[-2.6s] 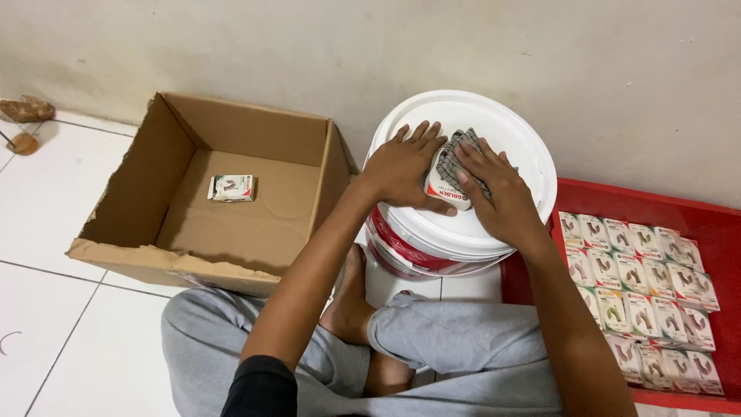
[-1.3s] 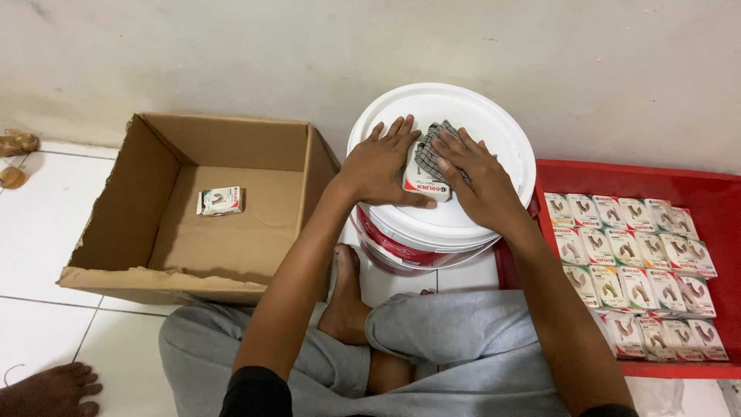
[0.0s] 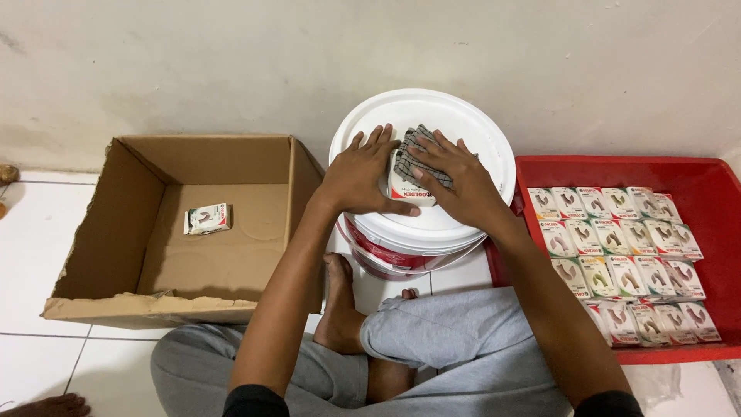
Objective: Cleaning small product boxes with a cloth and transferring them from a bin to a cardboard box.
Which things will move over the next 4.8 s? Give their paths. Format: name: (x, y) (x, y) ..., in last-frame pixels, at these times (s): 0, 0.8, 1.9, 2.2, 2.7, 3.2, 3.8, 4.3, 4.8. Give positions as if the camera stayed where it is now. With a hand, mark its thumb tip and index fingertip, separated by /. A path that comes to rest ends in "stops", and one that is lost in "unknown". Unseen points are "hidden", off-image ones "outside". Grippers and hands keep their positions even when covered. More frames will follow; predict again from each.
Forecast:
grey checked cloth: (419, 156) (417, 174) (451, 140) (469, 140) (464, 138) (464, 138) (464, 138) (464, 138) (432, 156)
small white Golden product box: (410, 182) (410, 182) (410, 182) (410, 182) (414, 171) (419, 170) (419, 178) (410, 184) (410, 184)
left hand: (411, 214)/(397, 143) (406, 219)/(398, 146) (413, 215)/(398, 143) (413, 212)/(397, 136) (396, 206)/(393, 140) (417, 158)/(412, 148) (404, 178)/(385, 181) (414, 215)/(393, 144) (407, 217)/(393, 143)
right hand: (415, 175)/(409, 153) (413, 188)/(402, 182) (441, 151)/(431, 143) (436, 156)/(437, 126) (426, 209)/(429, 145) (438, 151)/(437, 149) (448, 169)/(434, 173) (442, 157)/(447, 126) (422, 189)/(405, 175)

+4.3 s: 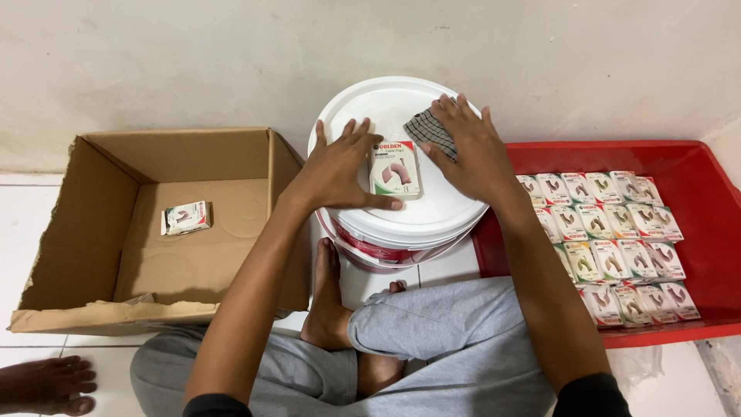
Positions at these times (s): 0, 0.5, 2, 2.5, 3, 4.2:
grey checked cloth: (433, 130) (414, 145) (412, 151) (412, 165) (410, 162) (406, 141)
right hand: (426, 144)/(430, 112) (406, 178)/(389, 164) (402, 169)/(387, 153) (405, 167)/(395, 148) (407, 173)/(395, 150) (408, 173)/(394, 151)

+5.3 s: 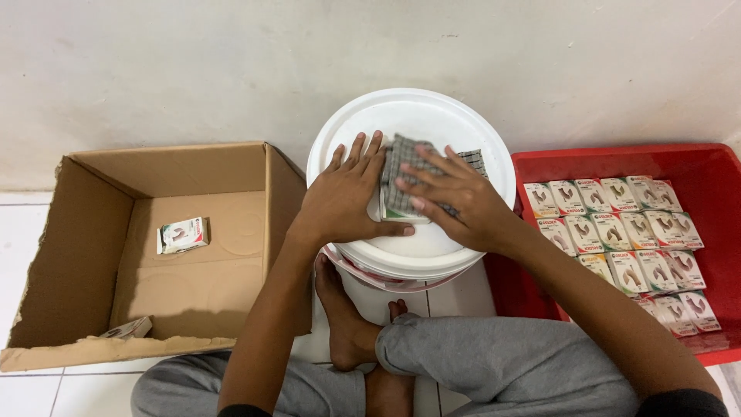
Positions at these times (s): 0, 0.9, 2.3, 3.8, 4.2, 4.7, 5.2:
grey checked cloth: (419, 174) (422, 167) stops
right hand: (413, 199)/(399, 181) (422, 194)/(400, 174) (422, 186)/(405, 164) (421, 195)/(402, 173) (425, 189)/(407, 165) (423, 185)/(406, 160) (416, 193)/(403, 167)

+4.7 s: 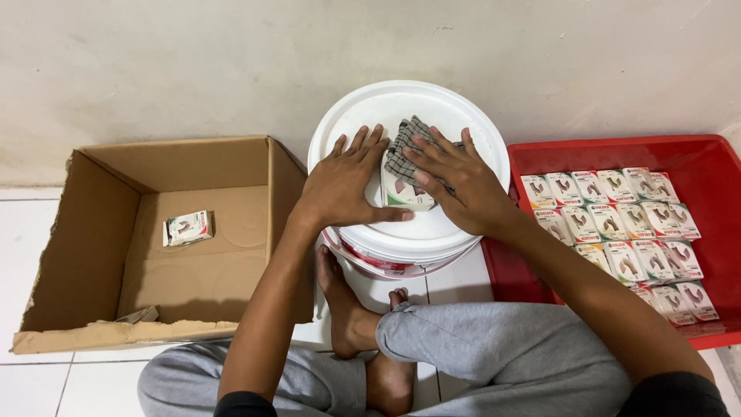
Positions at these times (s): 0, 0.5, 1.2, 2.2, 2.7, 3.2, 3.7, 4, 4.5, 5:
grey checked cloth: (419, 149) (418, 155) (416, 175) (412, 170) (414, 161) (416, 152) (416, 153) (418, 167) (417, 156) (419, 156)
left hand: (408, 220)/(385, 143) (404, 217)/(384, 141) (393, 217)/(380, 138) (401, 216)/(381, 137) (404, 216)/(382, 140) (406, 216)/(382, 141) (405, 213)/(382, 141) (401, 212)/(380, 138) (410, 215)/(386, 141) (406, 216)/(386, 143)
right hand: (420, 177)/(403, 154) (413, 185)/(401, 161) (413, 197)/(395, 191) (420, 195)/(394, 184) (415, 194)/(396, 182) (411, 193)/(398, 167) (411, 188)/(396, 161) (412, 195)/(395, 181) (415, 187)/(397, 169) (418, 188)/(400, 166)

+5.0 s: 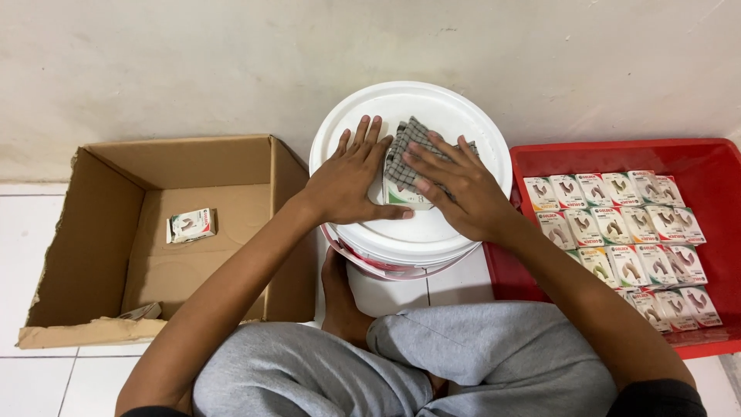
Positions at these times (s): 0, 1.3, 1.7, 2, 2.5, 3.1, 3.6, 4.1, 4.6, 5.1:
grey checked cloth: (419, 154) (415, 169) (418, 177) (419, 167) (423, 171) (428, 184) (437, 185) (465, 148) (493, 139) (493, 139)
small white Golden product box: (404, 190) (404, 190) (404, 190) (404, 190) (404, 190) (404, 190) (404, 190) (404, 190) (417, 179) (417, 166)
left hand: (406, 215)/(387, 140) (403, 227)/(386, 150) (402, 225)/(388, 148) (407, 225)/(392, 146) (406, 220)/(389, 147) (397, 218)/(383, 144) (398, 214)/(389, 141) (407, 214)/(387, 139) (399, 210)/(382, 138) (390, 198)/(395, 124)
right hand: (418, 187)/(400, 165) (413, 199)/(399, 187) (415, 213)/(401, 194) (419, 194)/(406, 168) (421, 189)/(406, 175) (417, 202)/(400, 192) (416, 204)/(401, 193) (447, 149)/(447, 109) (429, 215)/(434, 135) (422, 204)/(423, 127)

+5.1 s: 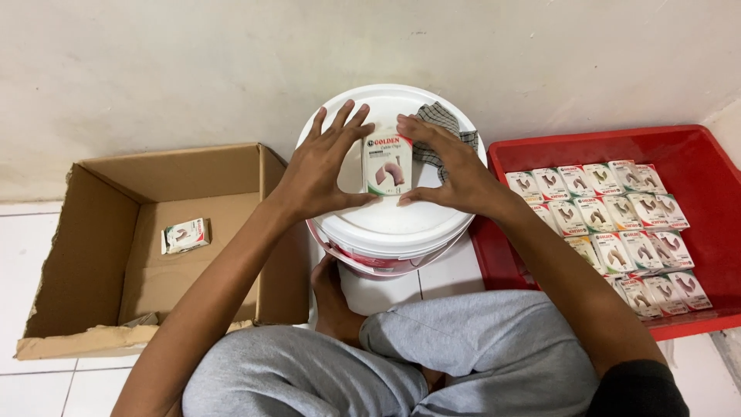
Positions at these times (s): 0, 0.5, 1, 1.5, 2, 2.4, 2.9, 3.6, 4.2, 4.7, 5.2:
grey checked cloth: (443, 130) (443, 130) (443, 130) (443, 130) (443, 130) (393, 157) (392, 178) (403, 164) (398, 179) stops
small white Golden product box: (387, 163) (391, 182) (395, 183) (392, 164) (380, 181) (380, 181) (380, 181) (380, 181) hidden hidden hidden
left hand: (373, 198)/(371, 128) (382, 154)/(357, 137) (384, 167)/(343, 197) (384, 179)/(358, 171) (390, 221)/(363, 126) (386, 215)/(367, 148) (379, 214)/(358, 145) (381, 213)/(365, 146) (379, 215)/(361, 147) (374, 218)/(361, 149) (368, 216)/(361, 146)
right hand: (403, 202)/(397, 128) (408, 155)/(417, 133) (426, 161)/(425, 187) (418, 171)/(413, 158) (418, 162)/(411, 142) (406, 160)/(401, 150) (381, 210)/(366, 193) (387, 177)/(374, 159) (380, 202)/(371, 192) (383, 208)/(372, 196) (388, 201)/(370, 196)

